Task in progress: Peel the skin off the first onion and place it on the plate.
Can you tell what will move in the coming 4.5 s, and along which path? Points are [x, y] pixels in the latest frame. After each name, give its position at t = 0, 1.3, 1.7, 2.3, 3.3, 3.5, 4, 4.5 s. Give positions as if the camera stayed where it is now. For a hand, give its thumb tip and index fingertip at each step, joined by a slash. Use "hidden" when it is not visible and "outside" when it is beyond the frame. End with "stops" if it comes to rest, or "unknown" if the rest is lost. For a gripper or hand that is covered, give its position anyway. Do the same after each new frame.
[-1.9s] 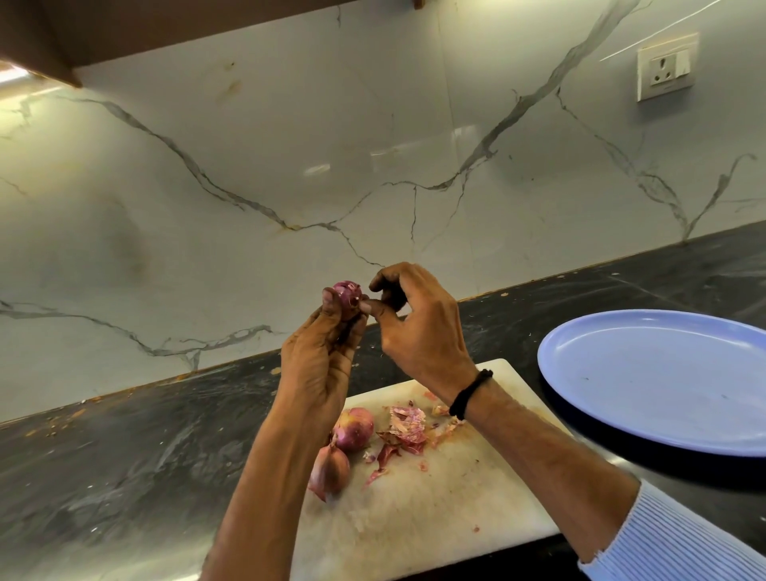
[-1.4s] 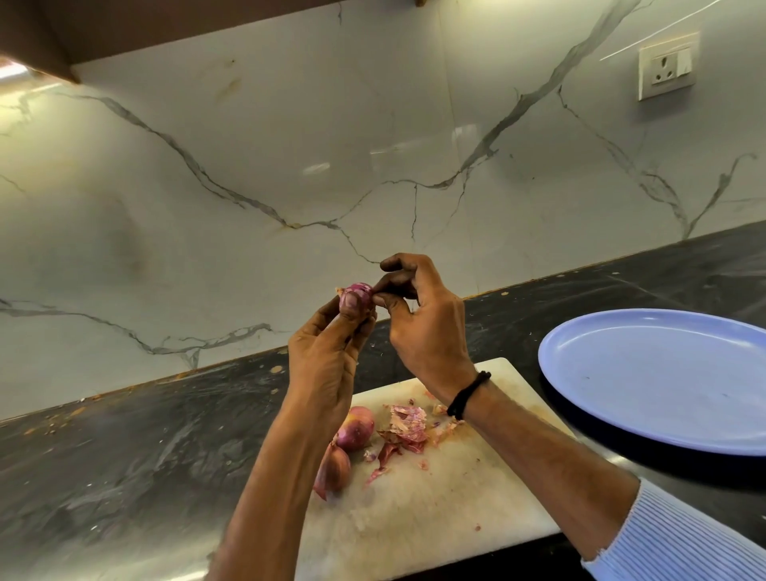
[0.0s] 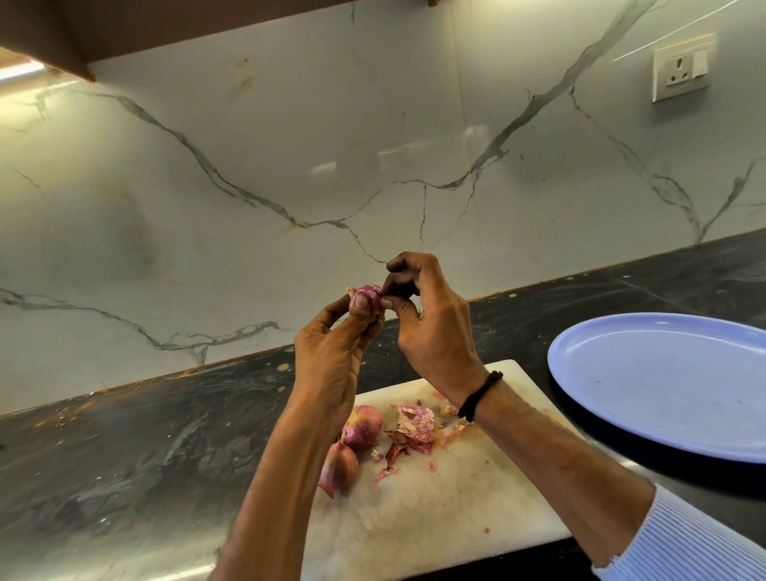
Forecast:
small red onion: [366, 302] [358, 299] [361, 299] [365, 302] [367, 300] [372, 301] [347, 300] [362, 299]
left hand: [360, 302]/[366, 292] [344, 294]/[354, 294] [352, 299]/[353, 295] [362, 303]/[357, 302] [359, 299]/[360, 299] [370, 300]/[362, 299] [334, 293]/[343, 293] [357, 301]/[357, 288]
right hand: [386, 297]/[396, 261] [374, 301]/[386, 275] [380, 299]/[395, 265] [381, 305]/[394, 275] [384, 295]/[399, 269] [392, 302]/[399, 272] [395, 300]/[392, 284] [385, 294]/[395, 273]

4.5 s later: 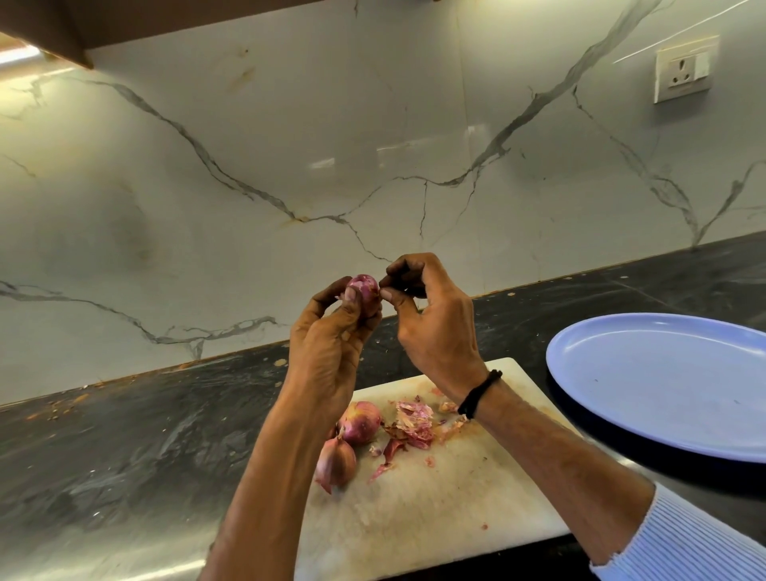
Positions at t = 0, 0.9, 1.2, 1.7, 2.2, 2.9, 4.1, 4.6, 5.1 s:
small red onion: [363, 294] [368, 299] [360, 295] [361, 294] [364, 298] [363, 304] [385, 304] [385, 302] [379, 307]
left hand: [357, 296]/[357, 283] [372, 302]/[358, 291] [352, 290]/[355, 289] [347, 287]/[355, 287] [360, 295]/[355, 289] [340, 285]/[363, 292] [374, 308]/[362, 294] [378, 306]/[364, 289] [367, 307]/[354, 302]
right hand: [386, 288]/[397, 267] [390, 300]/[397, 263] [387, 322]/[378, 285] [382, 290]/[390, 268] [385, 298]/[395, 262] [375, 307]/[370, 258] [379, 327]/[387, 292] [376, 325]/[387, 287] [371, 331]/[382, 293]

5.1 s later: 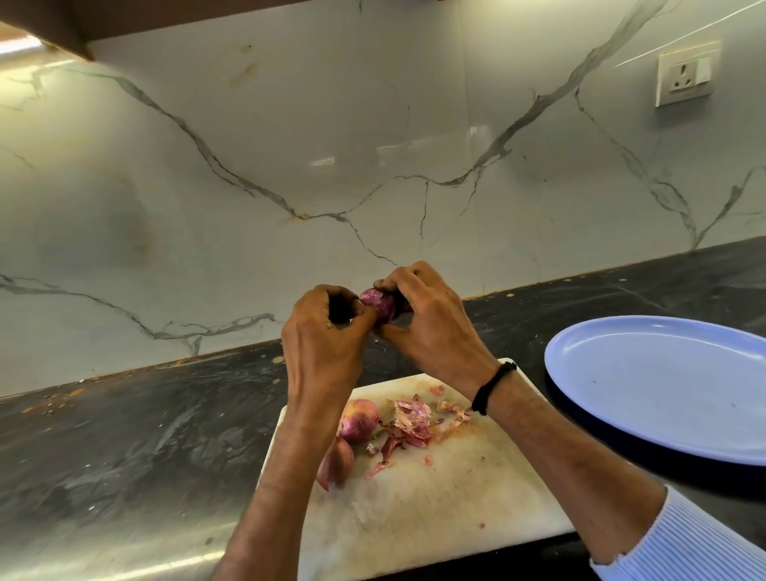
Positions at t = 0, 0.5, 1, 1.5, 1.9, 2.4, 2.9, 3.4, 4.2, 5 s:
small red onion: [378, 305] [381, 292] [383, 292] [384, 290] [385, 290] [386, 295] [381, 300] [377, 300] [373, 293] [365, 287]
left hand: [367, 305]/[354, 299] [337, 293]/[346, 282] [354, 289]/[357, 277] [344, 290]/[351, 279] [351, 288]/[349, 271] [376, 298]/[372, 281] [380, 307]/[367, 293] [357, 295]/[352, 291] [356, 292]/[361, 279] [365, 299]/[360, 272]
right hand: [371, 329]/[381, 292] [368, 315]/[380, 270] [369, 315]/[381, 270] [372, 314]/[383, 267] [372, 313]/[385, 268] [370, 316]/[389, 278] [371, 322]/[384, 285] [365, 321]/[383, 285] [372, 316]/[384, 265] [378, 303]/[383, 273]

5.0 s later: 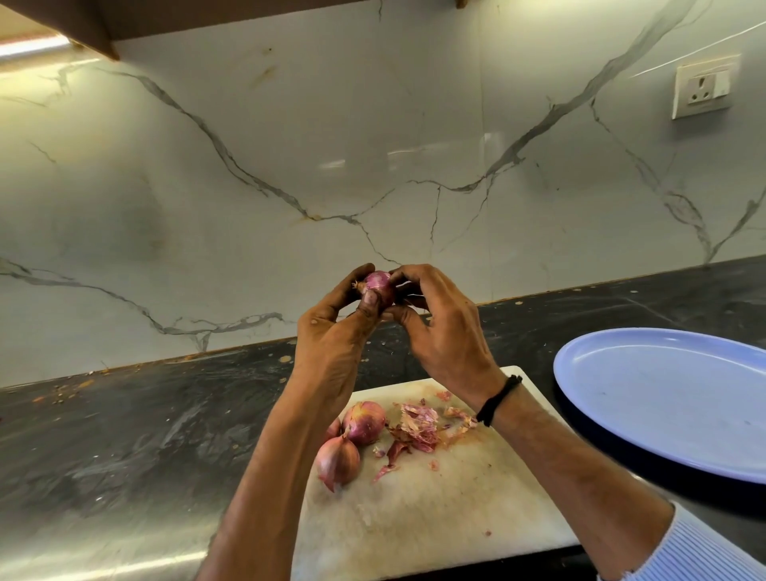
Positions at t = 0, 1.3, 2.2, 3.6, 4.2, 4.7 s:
left hand: [378, 302]/[373, 275] [377, 301]/[373, 277] [394, 304]/[378, 275] [376, 301]/[377, 275] stops
right hand: [391, 306]/[396, 276] [401, 306]/[402, 289] [408, 285]/[409, 283] [385, 319]/[389, 282] [388, 320]/[390, 295] [399, 293]/[397, 269]

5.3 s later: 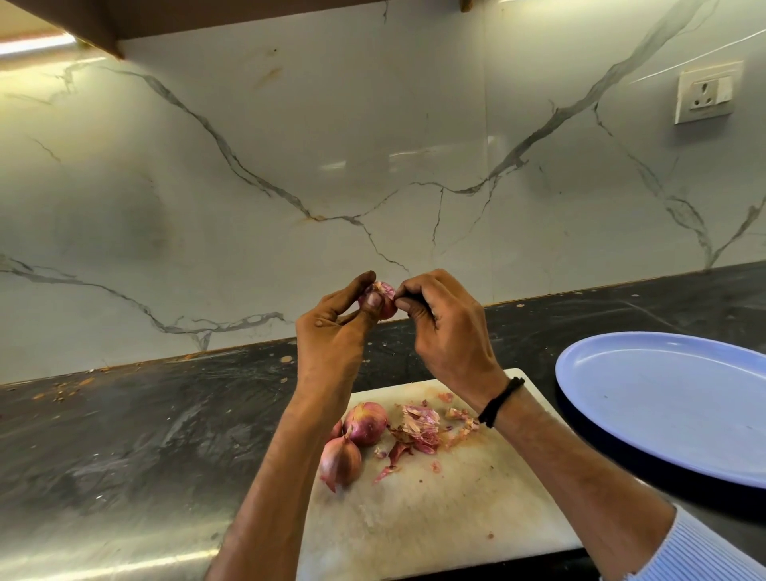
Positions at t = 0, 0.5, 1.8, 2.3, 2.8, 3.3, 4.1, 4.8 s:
small red onion: [379, 301] [369, 292] [380, 296] [379, 296] [378, 298] [378, 301] [389, 301] [391, 314]
left hand: [381, 300]/[372, 274] [371, 293]/[357, 272] [374, 296]/[371, 276] [375, 295]/[369, 277] [383, 304]/[370, 277] [375, 299]/[369, 281] [373, 296]/[369, 279] [371, 307]/[376, 300]
right hand: [405, 298]/[406, 296] [412, 307]/[402, 279] [391, 316]/[395, 282] [402, 310]/[402, 298] [402, 296]/[401, 282] [406, 312]/[396, 299] [384, 325]/[394, 274] [388, 339]/[388, 298]

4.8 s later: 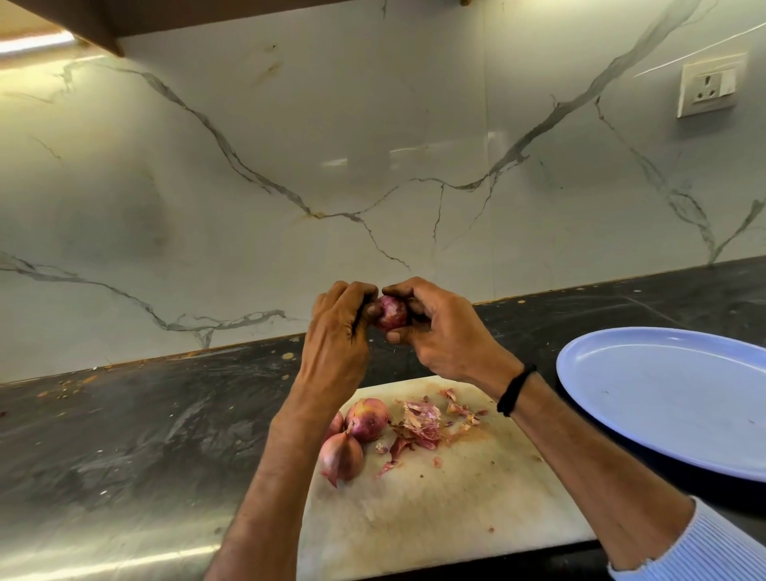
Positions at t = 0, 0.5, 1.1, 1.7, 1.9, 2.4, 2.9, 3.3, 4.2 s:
small red onion: [389, 311] [383, 316] [385, 312] [403, 294] [401, 292] [396, 298] [392, 304] [391, 307] [404, 290]
left hand: [370, 305]/[375, 298] [351, 305]/[374, 315] [344, 325]/[363, 315] [387, 306]/[382, 288] [387, 303]/[380, 284] [383, 302]/[381, 283] [376, 304]/[379, 293] [379, 309]/[379, 296] [398, 302]/[387, 286]
right hand: [387, 336]/[387, 296] [382, 340]/[383, 299] [386, 329]/[390, 296] [393, 318]/[405, 270] [387, 319]/[401, 272] [391, 320]/[402, 283] [391, 325]/[398, 297] [391, 326]/[395, 297] [405, 309]/[410, 284]

